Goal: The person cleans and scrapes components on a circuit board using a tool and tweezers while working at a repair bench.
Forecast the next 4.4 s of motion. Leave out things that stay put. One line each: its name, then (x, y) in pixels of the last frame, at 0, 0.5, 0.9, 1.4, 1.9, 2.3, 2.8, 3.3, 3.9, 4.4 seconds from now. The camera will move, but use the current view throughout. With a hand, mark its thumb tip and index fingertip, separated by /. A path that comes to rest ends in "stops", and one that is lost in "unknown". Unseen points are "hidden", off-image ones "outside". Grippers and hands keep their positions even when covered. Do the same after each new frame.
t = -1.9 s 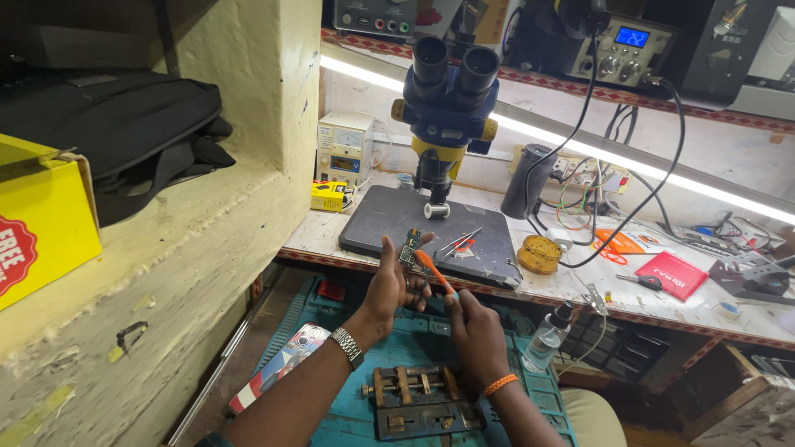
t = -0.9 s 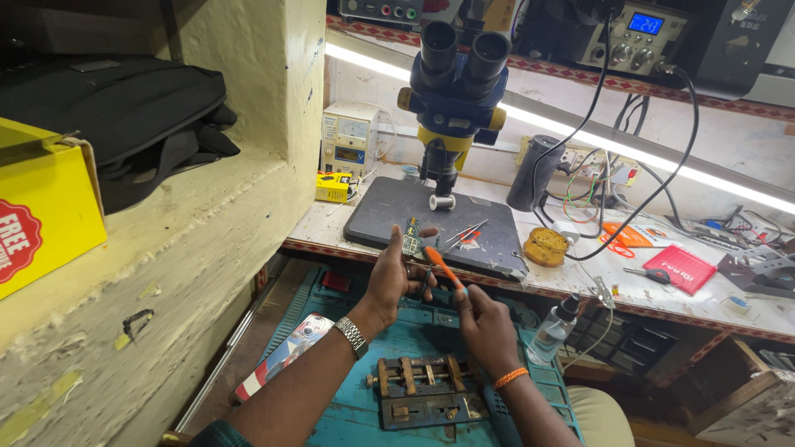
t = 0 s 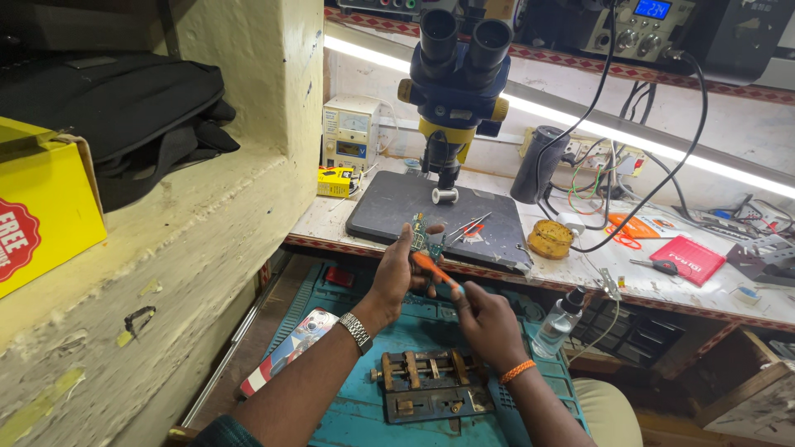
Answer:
green circuit board: (425, 241) (411, 232) (398, 228) (404, 227) (407, 224) (410, 228) (425, 231) stops
orange toothbrush: (451, 286) (453, 294) (448, 323) (437, 330) stops
metal tweezers: (468, 227) (468, 227) (468, 227) (458, 230) (511, 200) (438, 246) (437, 251) (436, 250) (436, 256) (433, 262)
left hand: (405, 224)/(441, 229) (398, 220)/(424, 228) (378, 215)/(407, 221) (382, 216)/(411, 224) (381, 211)/(413, 219) (386, 217)/(423, 226) (407, 226)/(434, 220) (405, 226)/(434, 222) (406, 228)/(437, 225) (401, 225)/(439, 232)
right hand: (453, 290)/(467, 302) (454, 302)/(469, 292) (451, 316)/(469, 303) (473, 229)/(466, 224) (513, 212)/(503, 205) (449, 267)/(445, 243) (446, 267)/(445, 249) (445, 266)/(444, 253) (444, 268)/(433, 267) (443, 272)/(432, 274)

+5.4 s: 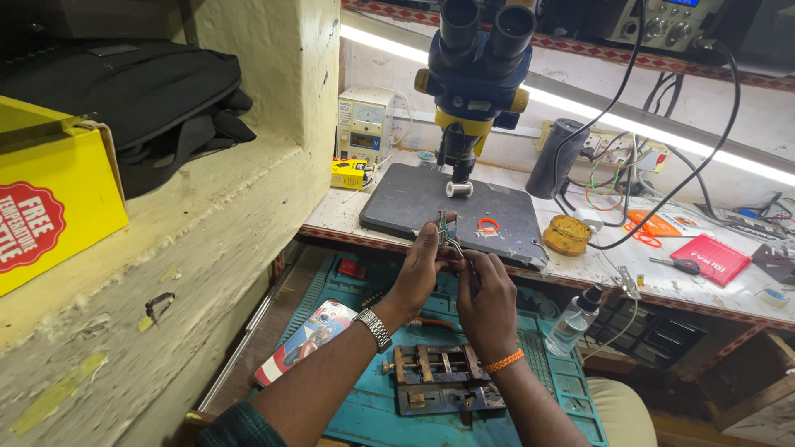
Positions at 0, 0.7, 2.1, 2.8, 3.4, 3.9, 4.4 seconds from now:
left hand: (431, 226)/(456, 218) (440, 232)/(457, 218) (422, 217)/(454, 229) (423, 219)/(453, 227) (424, 221)/(451, 224) (418, 217)/(451, 227) (410, 216)/(443, 223)
right hand: (462, 262)/(462, 253) (467, 261)/(466, 258) (470, 264)/(470, 258) (462, 266)/(464, 258) (458, 265)/(461, 256) (460, 267)/(449, 268) (464, 264)/(464, 257)

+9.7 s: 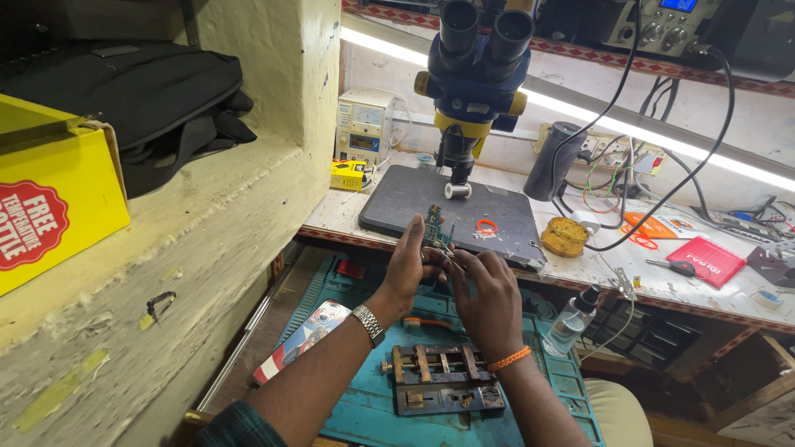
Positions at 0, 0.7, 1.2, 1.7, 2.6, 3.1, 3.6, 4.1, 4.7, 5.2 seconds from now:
green circuit board: (436, 231) (437, 233) (438, 233) (442, 232) (443, 232) (439, 233) (433, 232) (431, 231) (426, 229) (421, 224)
metal tweezers: (452, 260) (447, 255) (448, 255) (460, 250) (462, 250) (462, 252) (474, 246) (493, 236) (473, 250) (448, 253)
left hand: (416, 218)/(443, 220) (418, 217)/(447, 226) (416, 217)/(449, 227) (424, 222)/(452, 225) (423, 222)/(453, 225) (418, 219)/(452, 227) (412, 217)/(447, 227) (408, 217)/(442, 225) (400, 216)/(438, 223) (396, 214)/(434, 218)
right hand: (450, 268)/(455, 253) (465, 271)/(460, 257) (461, 269)/(459, 258) (468, 261)/(469, 252) (469, 261)/(471, 256) (466, 262)/(460, 261) (482, 253)/(471, 253) (488, 256)/(504, 235) (471, 261)/(479, 242) (456, 267)/(462, 261)

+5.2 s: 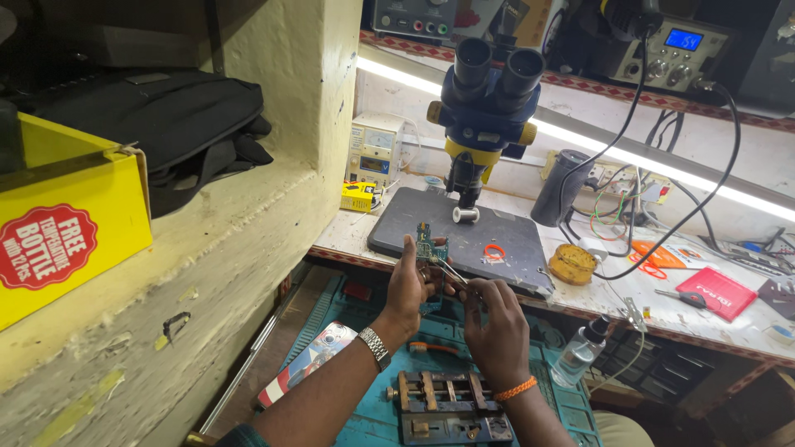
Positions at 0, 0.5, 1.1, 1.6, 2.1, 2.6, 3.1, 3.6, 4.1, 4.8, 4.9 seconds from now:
right hand: (464, 292)/(471, 287) (464, 293)/(469, 285) (464, 291)/(468, 286) (468, 296)/(467, 294) (464, 291)/(470, 285) (463, 292)/(473, 288) (466, 292)/(470, 289) (468, 291)/(474, 291) (463, 291)/(468, 291) (458, 301)/(451, 301) (457, 300)/(450, 300)

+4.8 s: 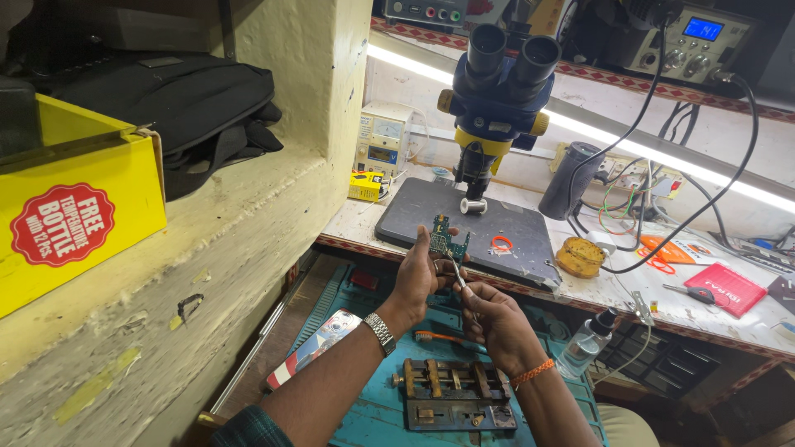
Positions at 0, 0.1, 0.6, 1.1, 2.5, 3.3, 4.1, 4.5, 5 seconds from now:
metal tweezers: (462, 281) (462, 281) (481, 262) (474, 268) (474, 270) (476, 271) (480, 259) (480, 265) (473, 266)
right hand: (466, 293)/(459, 293) (465, 292)/(458, 292) (483, 277)/(480, 280) (475, 283)/(485, 277) (475, 281)/(482, 278) (478, 281)/(484, 281) (486, 278)/(490, 277) (483, 280)/(493, 274) (479, 283)/(484, 270)

